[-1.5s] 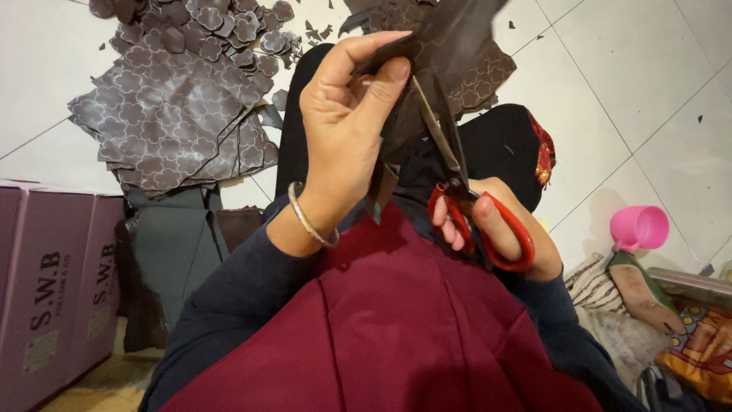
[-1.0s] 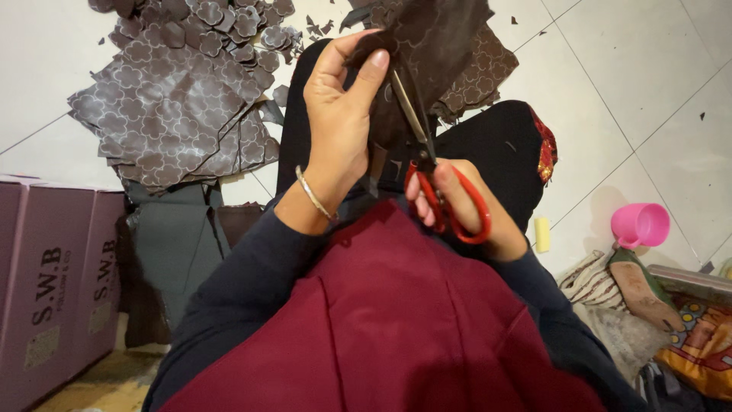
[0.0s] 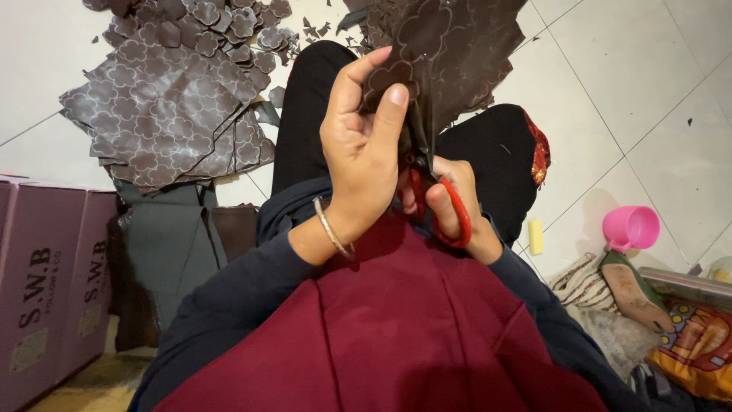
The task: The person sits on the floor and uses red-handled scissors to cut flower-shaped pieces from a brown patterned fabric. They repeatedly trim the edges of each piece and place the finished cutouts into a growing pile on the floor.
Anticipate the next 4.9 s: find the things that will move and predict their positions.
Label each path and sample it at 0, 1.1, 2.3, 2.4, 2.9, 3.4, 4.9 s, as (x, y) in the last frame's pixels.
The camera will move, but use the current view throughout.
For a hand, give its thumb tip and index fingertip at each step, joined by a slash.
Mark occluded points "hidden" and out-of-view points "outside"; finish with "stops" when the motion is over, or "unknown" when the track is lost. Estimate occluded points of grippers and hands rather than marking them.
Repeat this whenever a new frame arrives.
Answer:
red-handled scissors: (421, 158) (426, 157) (420, 156) (421, 157) (427, 157) (438, 155) (465, 169)
brown flower-patterned fabric sheet: (440, 48) (445, 46) (441, 59) (441, 60) (448, 59) (453, 59) (504, 79)
left hand: (399, 93)/(389, 62) (399, 111)/(387, 73) (396, 97)/(383, 70) (395, 98)/(382, 70) (398, 103)/(384, 73) (403, 103)/(388, 75) (414, 129)/(435, 67)
right hand: (440, 193)/(409, 195) (442, 199)/(411, 183) (437, 194)/(404, 182) (435, 193)/(404, 181) (441, 194)/(419, 184) (453, 188)/(440, 182) (500, 211)/(476, 188)

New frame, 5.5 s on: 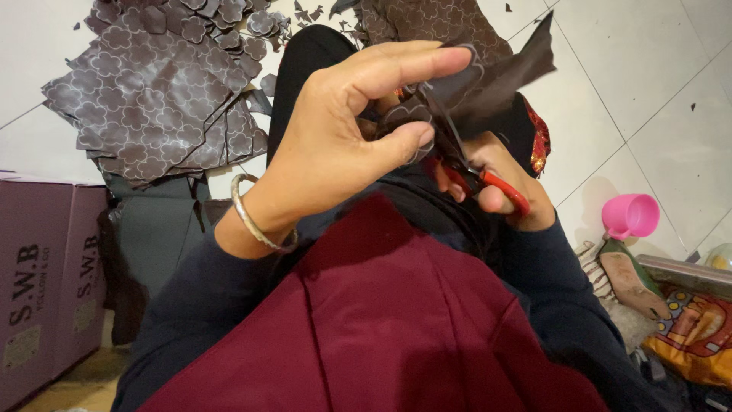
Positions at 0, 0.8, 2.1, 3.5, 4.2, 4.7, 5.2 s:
red-handled scissors: (460, 164) (461, 169) (470, 173) (472, 121) (486, 125) (492, 124) (457, 137)
brown flower-patterned fabric sheet: (486, 86) (491, 92) (461, 133) hidden hidden hidden hidden
small brown flower cutout: hidden hidden (385, 138) (405, 109) (430, 117) (429, 132) (407, 123)
left hand: (419, 133)/(447, 64) (419, 139)/(450, 83) (381, 158)/(451, 118) (408, 88)/(401, 61) (426, 128)/(420, 114) (418, 126)/(422, 120) (404, 119)/(404, 111)
right hand: (511, 201)/(455, 190) (493, 198)/(465, 199) (512, 196)/(489, 197) (462, 151)/(431, 125) (440, 138)/(433, 135) (444, 141)/(440, 135) (421, 160)/(415, 151)

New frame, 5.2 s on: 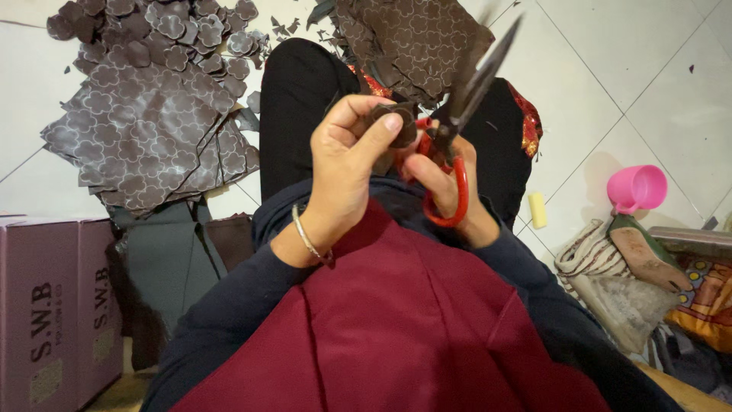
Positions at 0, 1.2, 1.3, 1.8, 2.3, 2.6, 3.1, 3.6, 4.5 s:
red-handled scissors: (446, 132) (435, 174) (435, 174) (440, 178) (440, 175) (439, 171) (443, 166) (440, 165) (437, 169)
left hand: (390, 120)/(389, 112) (404, 140)/(394, 116) (405, 141)/(394, 114) (403, 143)/(379, 113) (402, 143)/(384, 117) (399, 142)/(387, 119) (398, 137)/(391, 120) (404, 138)/(396, 126) (403, 134)/(396, 130)
right hand: (412, 159)/(407, 149) (468, 212)/(415, 188) (473, 211)/(419, 191) (476, 209)/(432, 201) (476, 209)/(440, 202) (473, 211)/(441, 201) (467, 213)/(423, 179) (469, 212)/(428, 187) (467, 209)/(438, 198)

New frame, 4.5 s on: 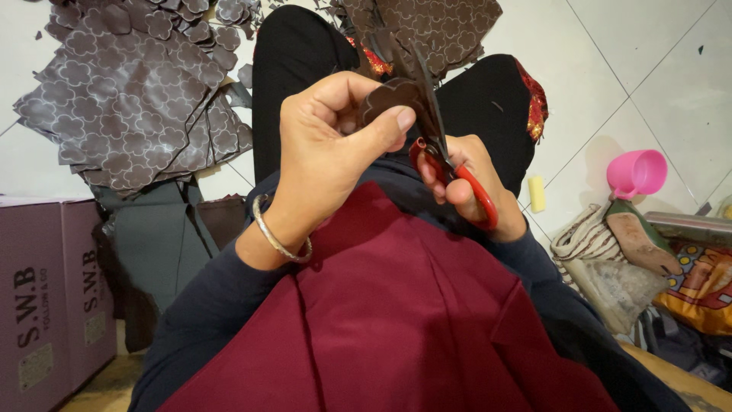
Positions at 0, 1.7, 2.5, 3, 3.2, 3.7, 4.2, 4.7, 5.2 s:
red-handled scissors: (438, 151) (427, 136) (423, 102) (415, 103) (411, 102) (413, 100) (525, 55) (564, 51) (495, 96)
brown flower-patterned fabric sheet: hidden (368, 107) (368, 107) (368, 107) (368, 107) (348, 74) (417, 59) (421, 72) (267, 80)
small brown flower cutout: (393, 103) (388, 75) (259, 52) hidden hidden hidden hidden hidden hidden
left hand: (404, 114)/(397, 110) (384, 95)/(369, 55) (258, 35)/(246, 25) (338, 10)/outside (355, 79)/(320, 30) (330, 51)/(321, 18) (381, 127)/(358, 107) (385, 133)/(398, 155) (350, 60)/(364, 108)
right hand: (469, 194)/(438, 181) (453, 174)/(411, 164) (447, 99)/(401, 136) (437, 99)/(399, 138) (428, 103)/(396, 142) (417, 109)/(395, 137) (462, 88)/(457, 75) (491, 101)/(483, 58) (477, 131)/(451, 116)

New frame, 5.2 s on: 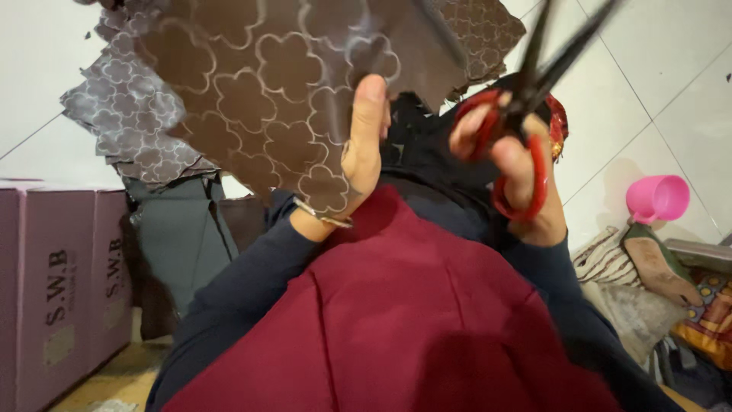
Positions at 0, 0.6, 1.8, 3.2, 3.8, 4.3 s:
red-handled scissors: (517, 112) (416, 151) (425, 143) (448, 149) (444, 152) (441, 152)
brown flower-patterned fabric sheet: (297, 86) (289, 99) (311, 99) (329, 85) (346, 85) (341, 85)
left hand: (377, 71)/(387, 117) (394, 93)/(402, 130) (404, 123)/(411, 143) (408, 100)/(414, 123) (416, 108)/(423, 119) (416, 108)/(428, 150)
right hand: (498, 146)/(472, 129) (440, 188)/(399, 172) (440, 176)/(413, 173) (476, 191)/(440, 175) (481, 196)/(445, 187) (466, 198)/(423, 185)

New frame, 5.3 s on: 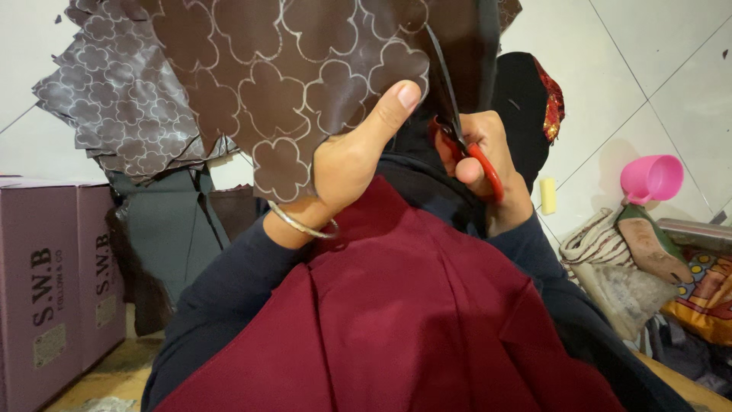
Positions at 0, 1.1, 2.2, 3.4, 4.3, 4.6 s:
red-handled scissors: (456, 133) (468, 139) (466, 141) (479, 142) (416, 130) (415, 127)
brown flower-patterned fabric sheet: (320, 63) (341, 56) (358, 57) (386, 46) outside outside
left hand: (408, 91)/(426, 88) (417, 104)/(436, 102) (421, 116)/(440, 123) (393, 132)/(350, 143) (385, 53)/(379, 34) (394, 67)/(390, 38)
right hand: (477, 176)/(453, 159) (498, 174)/(472, 168) (501, 179)/(462, 167) (510, 171)/(491, 164) (410, 166)/(416, 160) (402, 166)/(414, 155)

